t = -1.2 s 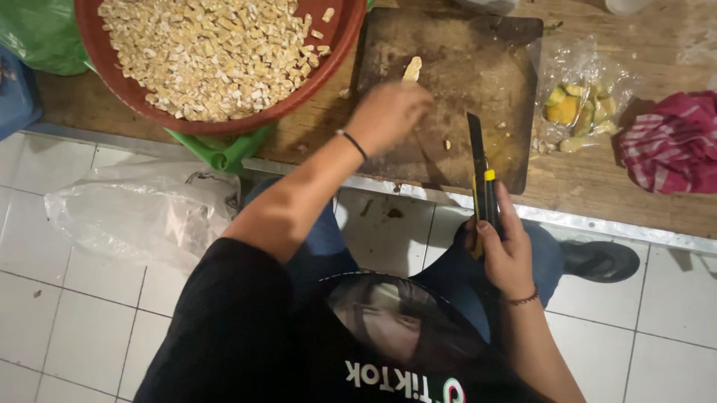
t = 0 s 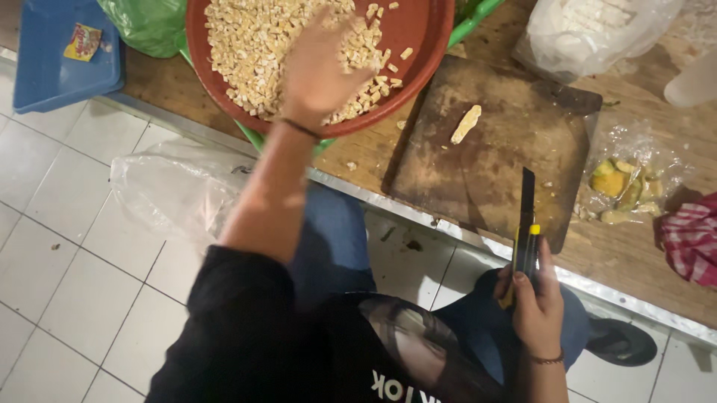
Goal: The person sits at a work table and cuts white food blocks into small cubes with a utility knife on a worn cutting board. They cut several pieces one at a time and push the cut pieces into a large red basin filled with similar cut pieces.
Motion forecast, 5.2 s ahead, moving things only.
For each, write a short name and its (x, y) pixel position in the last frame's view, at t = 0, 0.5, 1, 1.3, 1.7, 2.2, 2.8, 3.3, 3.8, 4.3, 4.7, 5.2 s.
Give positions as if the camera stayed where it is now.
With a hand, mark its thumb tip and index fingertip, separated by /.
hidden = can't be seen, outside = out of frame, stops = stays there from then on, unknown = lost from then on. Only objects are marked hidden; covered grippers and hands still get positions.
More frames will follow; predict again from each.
black and yellow utility knife: (528, 235) (507, 222) (508, 218) (510, 222) (509, 220) (509, 220) (502, 216) (512, 224) (516, 236) (469, 234) (454, 224) (453, 230)
pale strip of tempeh: (466, 124) (466, 124) (466, 124) (466, 124) (466, 124) (466, 124) (466, 124) (466, 124) (457, 169) (444, 185) stops
left hand: (365, 76)/(350, 28) (302, 45)/outside outside/(298, 0) (306, 50)/outside (344, 21)/outside (301, 25)/(292, 25) outside (455, 125)/(446, 115) (451, 170)/(460, 164) (448, 188)/(452, 177) (443, 182)/(446, 174) (441, 183)/(443, 178)
right hand: (518, 276)/(543, 239) (499, 260)/(519, 224) (502, 254)/(522, 220) (502, 258)/(523, 223) (501, 256)/(521, 222) (501, 257)/(520, 222) (495, 253)/(515, 219) (502, 261)/(526, 226) (507, 277)/(529, 242) (465, 268)/(476, 232) (453, 259)/(461, 223) (451, 268)/(460, 230)

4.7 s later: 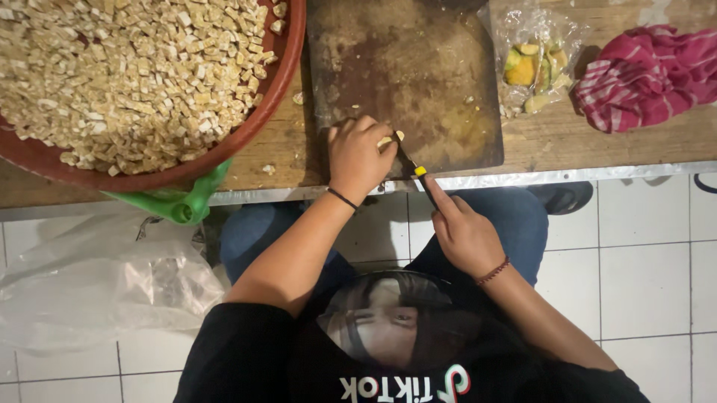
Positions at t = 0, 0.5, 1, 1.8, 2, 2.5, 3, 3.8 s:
black and yellow utility knife: (423, 180) (425, 187) (422, 186) (421, 197) (430, 193) (406, 178) (421, 198) (401, 179)
pale strip of tempeh: (388, 140) (387, 143) (378, 148) (381, 146) (378, 149) (373, 148) (376, 148) (370, 150)
left hand: (392, 142)/(392, 132) (392, 144)/(390, 138) (387, 150)/(385, 140) (387, 149)/(383, 138) (386, 157)/(378, 136) (381, 150)/(377, 141) (384, 154)/(377, 141) (378, 153)/(373, 144)
right hand: (437, 214)/(430, 177) (439, 224)/(432, 184) (437, 224)/(431, 184) (435, 232)/(429, 193) (441, 231)/(436, 191) (421, 214)/(415, 174) (436, 232)/(429, 192) (418, 214)/(408, 174)

